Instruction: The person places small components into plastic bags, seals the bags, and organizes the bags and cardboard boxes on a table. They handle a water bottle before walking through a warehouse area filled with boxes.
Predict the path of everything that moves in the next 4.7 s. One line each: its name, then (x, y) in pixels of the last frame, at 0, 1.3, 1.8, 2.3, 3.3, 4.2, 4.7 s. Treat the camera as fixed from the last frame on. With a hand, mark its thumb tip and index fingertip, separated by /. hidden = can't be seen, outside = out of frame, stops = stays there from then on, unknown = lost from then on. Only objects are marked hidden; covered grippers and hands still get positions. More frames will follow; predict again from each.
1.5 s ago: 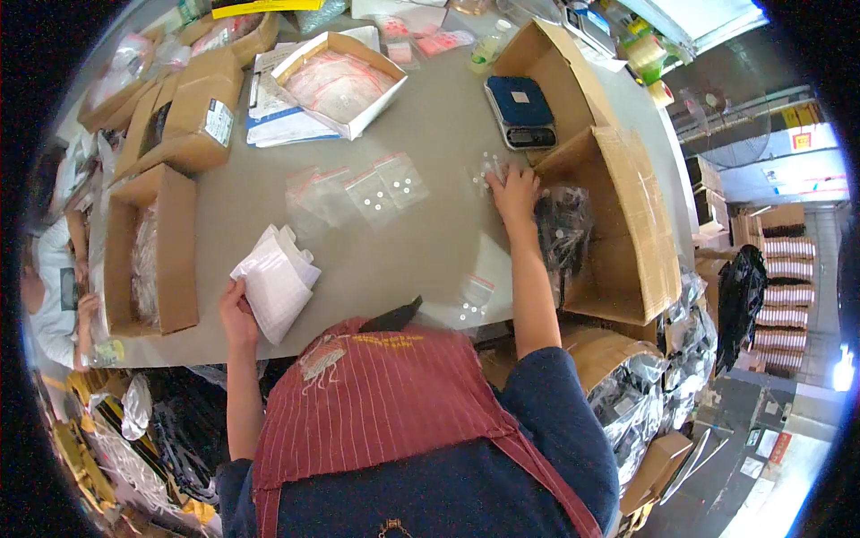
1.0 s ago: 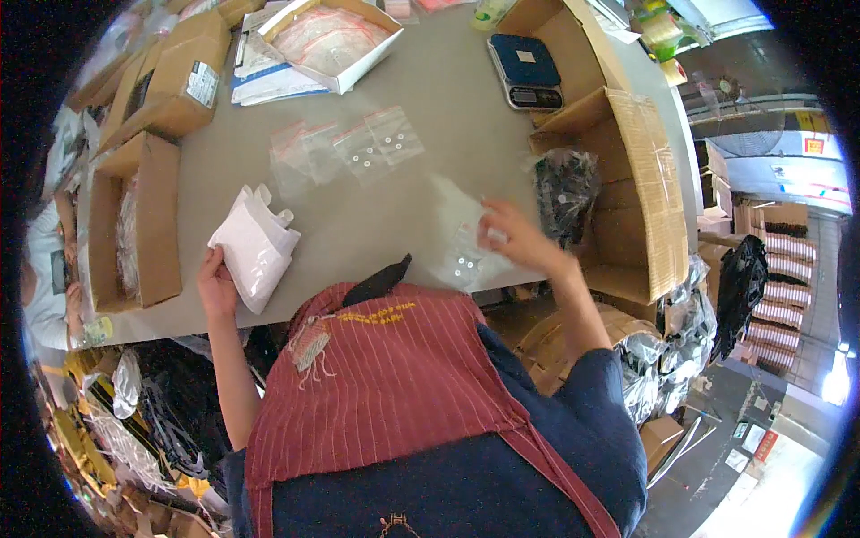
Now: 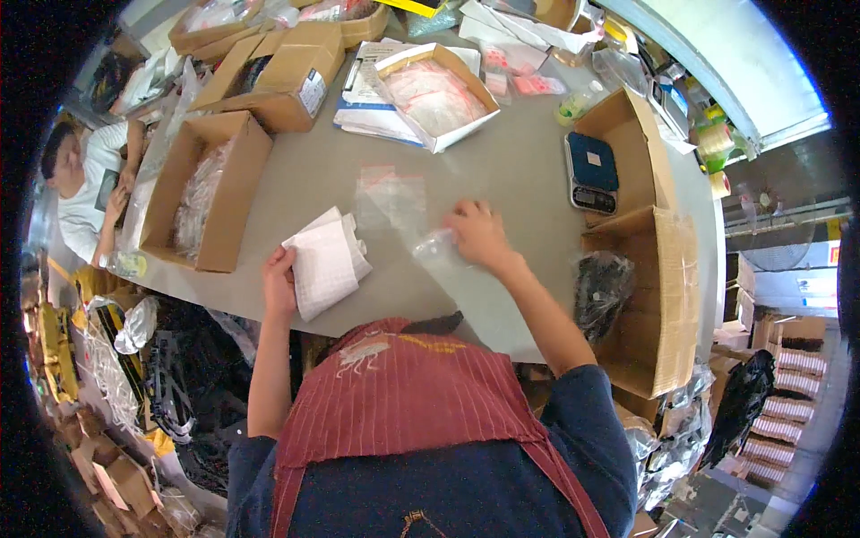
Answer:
folded white paper forms: (327, 262) (349, 257) (366, 275) (360, 263) (358, 271) (344, 257) (322, 255)
left hand: (295, 247)/(296, 253) (332, 253)/(339, 240) (356, 263)/(349, 253) (352, 264)/(352, 249) (347, 258)/(350, 248) (337, 282)/(344, 272) (328, 293)/(343, 283)
right hand: (459, 237)/(442, 223) (371, 252)/(370, 239) (379, 257)/(372, 256) (371, 269)/(364, 242) (376, 267)/(378, 258) (416, 243)/(407, 236) (375, 268)/(368, 265)

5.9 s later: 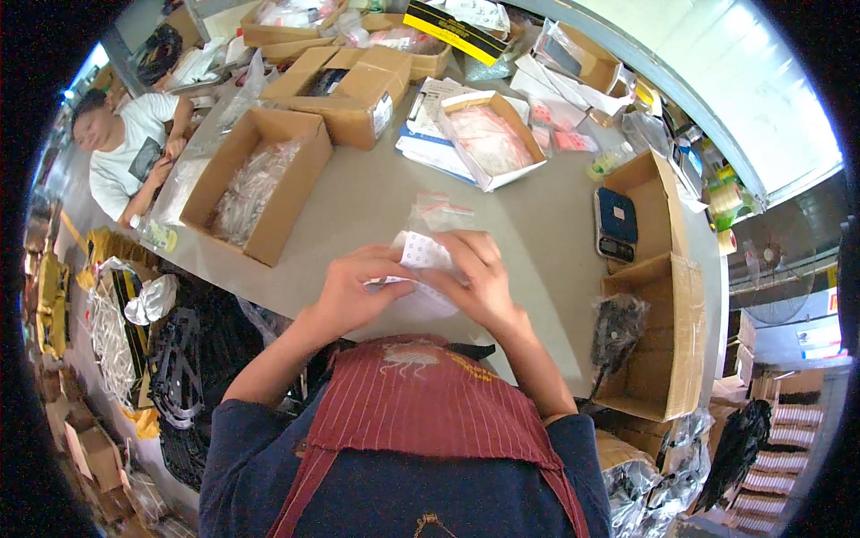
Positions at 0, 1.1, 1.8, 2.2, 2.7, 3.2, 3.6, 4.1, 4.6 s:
folded white paper forms: (421, 276) (422, 274) (409, 280) (404, 281) (403, 287) (381, 274) (394, 283) (404, 291) (398, 287)
left hand: (408, 289)/(410, 277) (407, 294)/(416, 281) (396, 279)/(401, 263) (389, 277)/(393, 263) (375, 305)/(391, 303) (358, 298)/(371, 293) (373, 298)/(381, 286) (384, 301)/(387, 290) (371, 283)/(376, 273)
right hand: (430, 274)/(437, 239) (430, 278)/(430, 267) (428, 278)/(429, 270) (431, 279)/(433, 275) (468, 257)/(450, 261) (397, 278)/(397, 231) (398, 262)/(396, 223) (399, 269)/(394, 222) (409, 268)/(408, 254)

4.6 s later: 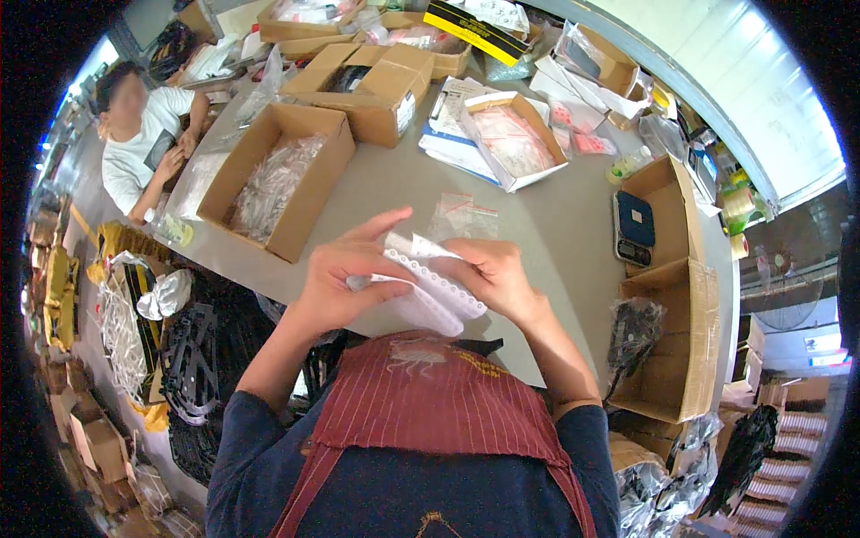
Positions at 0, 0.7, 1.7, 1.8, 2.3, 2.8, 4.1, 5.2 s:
folded white paper forms: (430, 286) (419, 277) (414, 277) (414, 276) (411, 277) (410, 282) (408, 277) (385, 262)
left hand: (404, 282)/(410, 272) (403, 288)/(411, 277) (393, 288)/(402, 278) (389, 287)/(397, 276) (385, 285)/(392, 273) (385, 286)/(389, 272) (376, 286)/(381, 271) (376, 250)/(377, 242)
right hand: (440, 267)/(439, 254) (431, 263)/(428, 246) (434, 277)/(430, 255) (438, 278)/(432, 253) (436, 276)/(438, 248) (440, 280)/(432, 260) (469, 285)/(445, 260) (428, 250)/(428, 239)

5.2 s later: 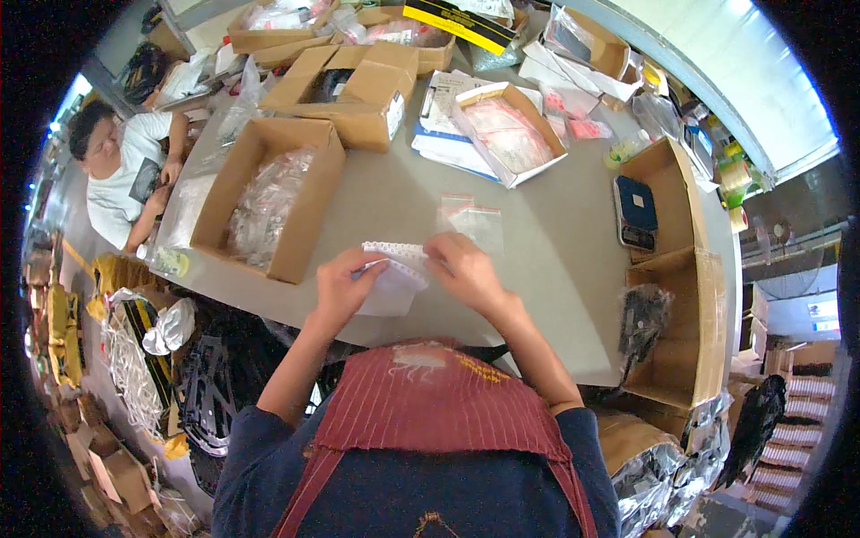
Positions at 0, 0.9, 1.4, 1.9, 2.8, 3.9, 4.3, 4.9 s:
small zip bag of white parts: hidden hidden (497, 229) (501, 224) (510, 214) stops
small zip bag of white parts: hidden hidden hidden hidden hidden hidden (515, 224) (498, 216)
left hand: (381, 266)/(381, 257) (388, 256)/(388, 253) (395, 259)/(395, 255) (399, 259)/(400, 252) (399, 264)/(402, 257) (386, 255)/(388, 254) (388, 255)/(389, 255) (388, 262)/(390, 257)
right hand: (434, 260)/(433, 248) (464, 240)/(465, 237) (513, 230)/(521, 229) (495, 223)/(500, 219) (446, 259)/(446, 252) (513, 227)/(513, 225) (524, 226)/(531, 224) (489, 227)/(494, 221)

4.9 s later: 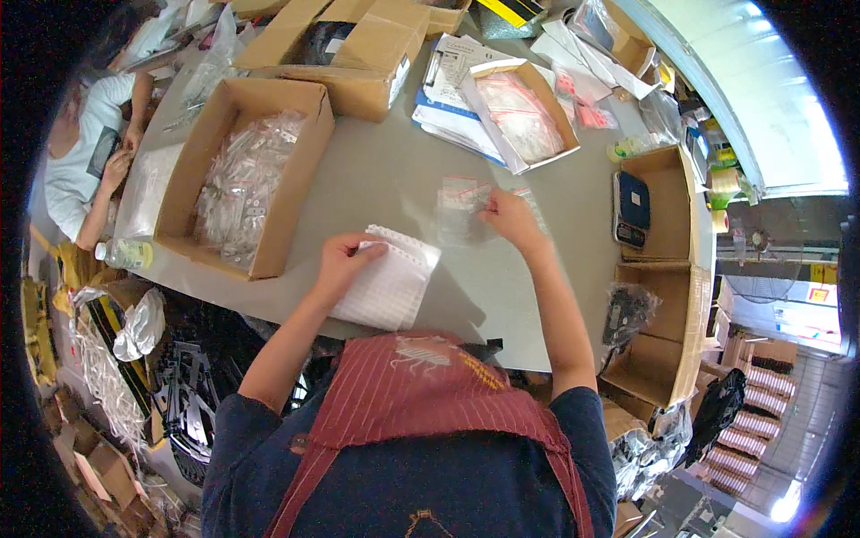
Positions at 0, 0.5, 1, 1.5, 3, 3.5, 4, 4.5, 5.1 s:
folded white paper forms: (388, 278) (394, 275) (388, 279) (389, 277) (403, 283) (399, 281) (393, 278) (392, 279) (406, 281)
small zip bag of white parts: (532, 205) (552, 197) stops
small zip bag of white parts: hidden hidden hidden hidden hidden hidden hidden (491, 212) (524, 220)
left hand: (383, 251)/(384, 244) (392, 249)/(392, 240) (386, 244)/(386, 242) (386, 240)/(384, 241) (402, 269)/(407, 261) (397, 260)/(399, 248) (388, 248)/(385, 243) (388, 248)/(388, 243) (403, 261)/(406, 252)
right hand: (488, 213)/(494, 207) (436, 265)/(441, 255) (436, 267)/(434, 261) (500, 219)/(505, 218) (444, 245)/(442, 237) (436, 248)/(436, 243) (459, 203)/(466, 202) (484, 216)/(487, 213) (440, 249)/(442, 238)

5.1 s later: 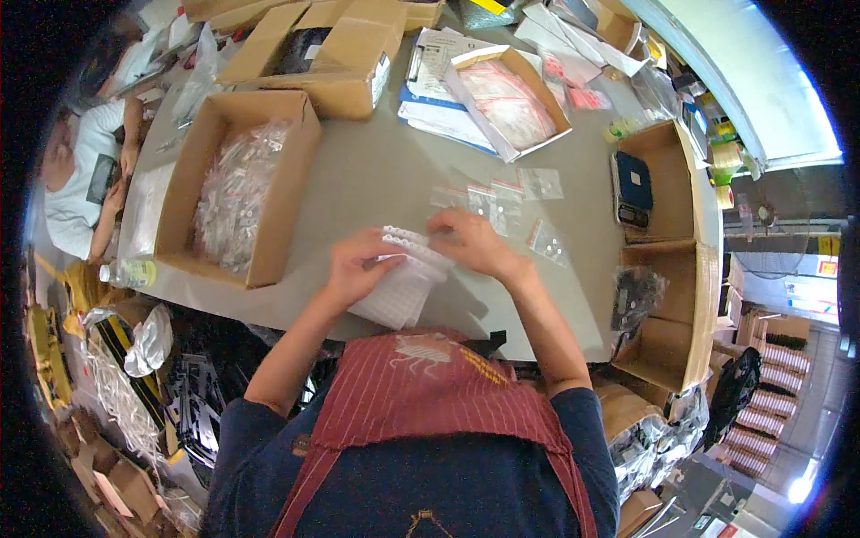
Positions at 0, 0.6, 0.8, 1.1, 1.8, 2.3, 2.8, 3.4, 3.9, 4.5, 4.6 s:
left hand: (399, 259)/(401, 249) (391, 253)/(391, 245) (389, 251)/(389, 244) (385, 251)/(384, 243) stops
right hand: (435, 244)/(437, 233) (450, 213)/(449, 204) (452, 204)/(452, 191) (428, 243)/(429, 232) (519, 215)/(521, 212) (460, 215)/(461, 212) (504, 225)/(516, 220) (469, 217)/(472, 207) (465, 215)/(467, 210) (515, 235)/(522, 222) (497, 263)/(501, 248)

